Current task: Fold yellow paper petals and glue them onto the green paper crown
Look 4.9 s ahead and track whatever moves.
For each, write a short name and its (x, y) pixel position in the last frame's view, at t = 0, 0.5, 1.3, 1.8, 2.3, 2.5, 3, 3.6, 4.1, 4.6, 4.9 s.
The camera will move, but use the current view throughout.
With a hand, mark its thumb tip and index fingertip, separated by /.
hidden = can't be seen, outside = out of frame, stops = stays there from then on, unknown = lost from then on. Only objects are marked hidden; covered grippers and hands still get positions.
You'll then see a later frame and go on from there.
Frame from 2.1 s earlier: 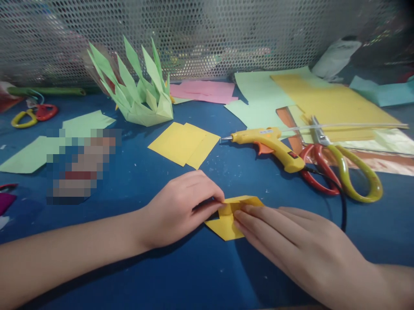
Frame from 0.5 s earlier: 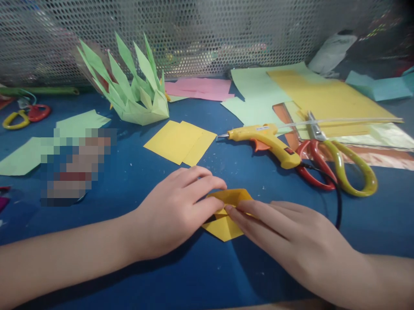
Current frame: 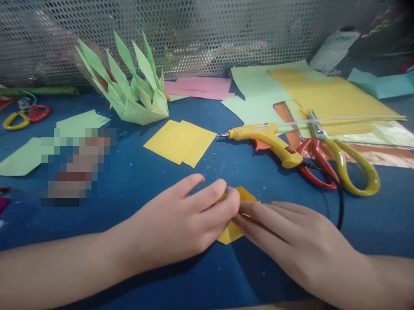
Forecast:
left hand: (222, 218)/(225, 210) (220, 238)/(227, 225) (220, 228)/(216, 228) (220, 246)/(220, 231) (221, 235)/(221, 224) (222, 231)/(220, 224) (222, 230)/(222, 219) (216, 252)/(222, 232) (219, 249)/(228, 225) (220, 250)/(229, 223) (217, 243)/(228, 217)
right hand: (263, 223)/(240, 225) (258, 230)/(238, 231) (244, 237)/(243, 239) (248, 239)/(242, 236) (247, 233)/(241, 228) (260, 246)/(233, 230) (259, 252)/(233, 230) (249, 250)/(236, 232) (251, 240)/(241, 232) (254, 238)/(239, 229) (257, 243)/(239, 225)

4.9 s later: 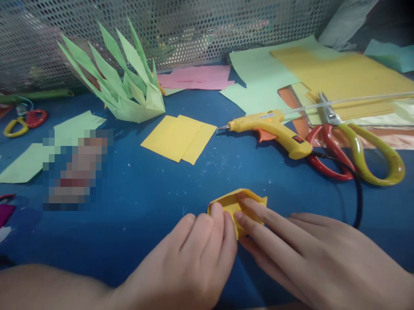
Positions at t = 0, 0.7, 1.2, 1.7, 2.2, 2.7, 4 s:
left hand: (219, 247)/(230, 218) (218, 252)/(222, 238) (217, 260)/(223, 239) (219, 264)/(227, 232) (211, 244)/(221, 226) (206, 259)/(223, 232) (211, 250)/(225, 234)
right hand: (263, 245)/(243, 226) (259, 239)/(226, 214) (248, 232)/(217, 212) (250, 224)/(226, 210) (251, 192)/(238, 197) (264, 205)/(242, 200) (273, 208)/(242, 215)

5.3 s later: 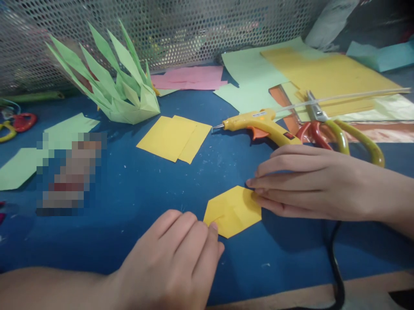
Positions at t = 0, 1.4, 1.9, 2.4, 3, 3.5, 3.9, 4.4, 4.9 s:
folded yellow paper petal: (232, 212) (245, 219) (247, 216) (248, 220) (247, 225) (252, 225) (243, 197) (231, 191) (234, 210)
left hand: (219, 245)/(216, 235) (231, 220)/(227, 204) (227, 208)/(215, 219) (226, 204)/(222, 217) (224, 208)/(228, 215) (225, 216)/(232, 218) (220, 187)/(219, 191) (217, 194)/(220, 180) (208, 223)/(223, 210)
right hand: (267, 197)/(255, 202) (231, 209)/(241, 219) (228, 208)/(228, 207) (229, 213)/(238, 214) (229, 211)/(236, 213) (231, 209)/(244, 213) (237, 184)/(227, 173) (239, 190)/(234, 180) (258, 219)/(246, 221)

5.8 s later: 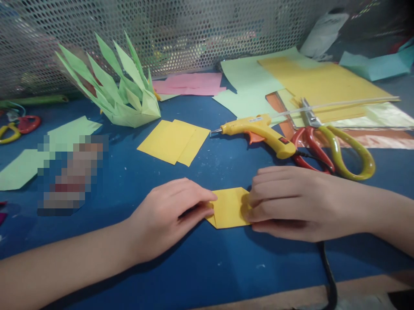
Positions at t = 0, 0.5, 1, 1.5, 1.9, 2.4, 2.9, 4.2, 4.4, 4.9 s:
left hand: (210, 208)/(215, 205) (221, 227)/(219, 219) (217, 207)/(214, 218) (214, 204)/(216, 212) (222, 217)/(221, 219) (218, 234)/(214, 233) (220, 207)/(212, 213) (219, 216)/(224, 207) (219, 216)/(223, 208) (220, 216)/(221, 209)
right hand: (259, 218)/(252, 226) (258, 214)/(262, 225) (243, 204)/(253, 213) (243, 201)/(262, 212) (248, 200)/(245, 208) (270, 201)/(256, 222) (249, 185)/(240, 185) (251, 206)/(248, 213) (251, 205)/(248, 215) (256, 204)/(254, 217)

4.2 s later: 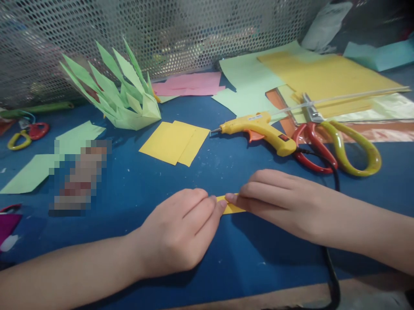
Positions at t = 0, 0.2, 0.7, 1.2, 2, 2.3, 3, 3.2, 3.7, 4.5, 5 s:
folded yellow paper petal: (228, 205) (228, 205) (228, 205) (226, 204) (233, 203) (235, 204) (215, 190) (206, 193) (201, 209) (215, 201) (210, 194)
left hand: (216, 214)/(222, 205) (216, 215)/(221, 206) (217, 215)/(219, 207) (217, 222)/(223, 208) (220, 219)/(224, 208) (224, 214)/(223, 212) (211, 199)/(202, 183) (202, 195)/(195, 175) (200, 205)/(201, 178) (197, 210)/(197, 220) (206, 204)/(199, 191)
right hand: (248, 204)/(246, 212) (247, 204)/(246, 214) (252, 202)/(251, 215) (253, 201)/(252, 213) (261, 206)/(261, 213) (246, 210)/(256, 207) (225, 200)/(230, 208) (207, 211)/(212, 205) (209, 196)/(203, 168) (229, 209)/(220, 215) (226, 209)/(214, 206)

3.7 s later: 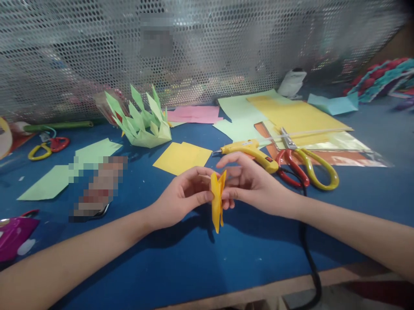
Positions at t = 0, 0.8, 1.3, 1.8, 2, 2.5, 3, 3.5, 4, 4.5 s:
folded yellow paper petal: (218, 200) (227, 194) (224, 190) (224, 191) (224, 193) (215, 191) (219, 187) (221, 195) (220, 198) (217, 196)
left hand: (218, 196)/(218, 180) (215, 201)/(217, 205) (221, 196)/(217, 188) (217, 198)/(216, 191) (221, 200)/(216, 190) (213, 188)/(206, 179) (217, 193)/(214, 180) (219, 195)/(218, 182) (218, 192)/(214, 175) (214, 187)/(209, 174)
right hand: (222, 192)/(218, 174) (236, 197)/(231, 202) (235, 198)/(226, 198) (232, 197)/(224, 197) (232, 198)/(229, 206) (225, 196)/(216, 194) (226, 190)/(222, 191) (227, 199)/(223, 199) (228, 200)/(220, 202) (226, 198)/(217, 195)

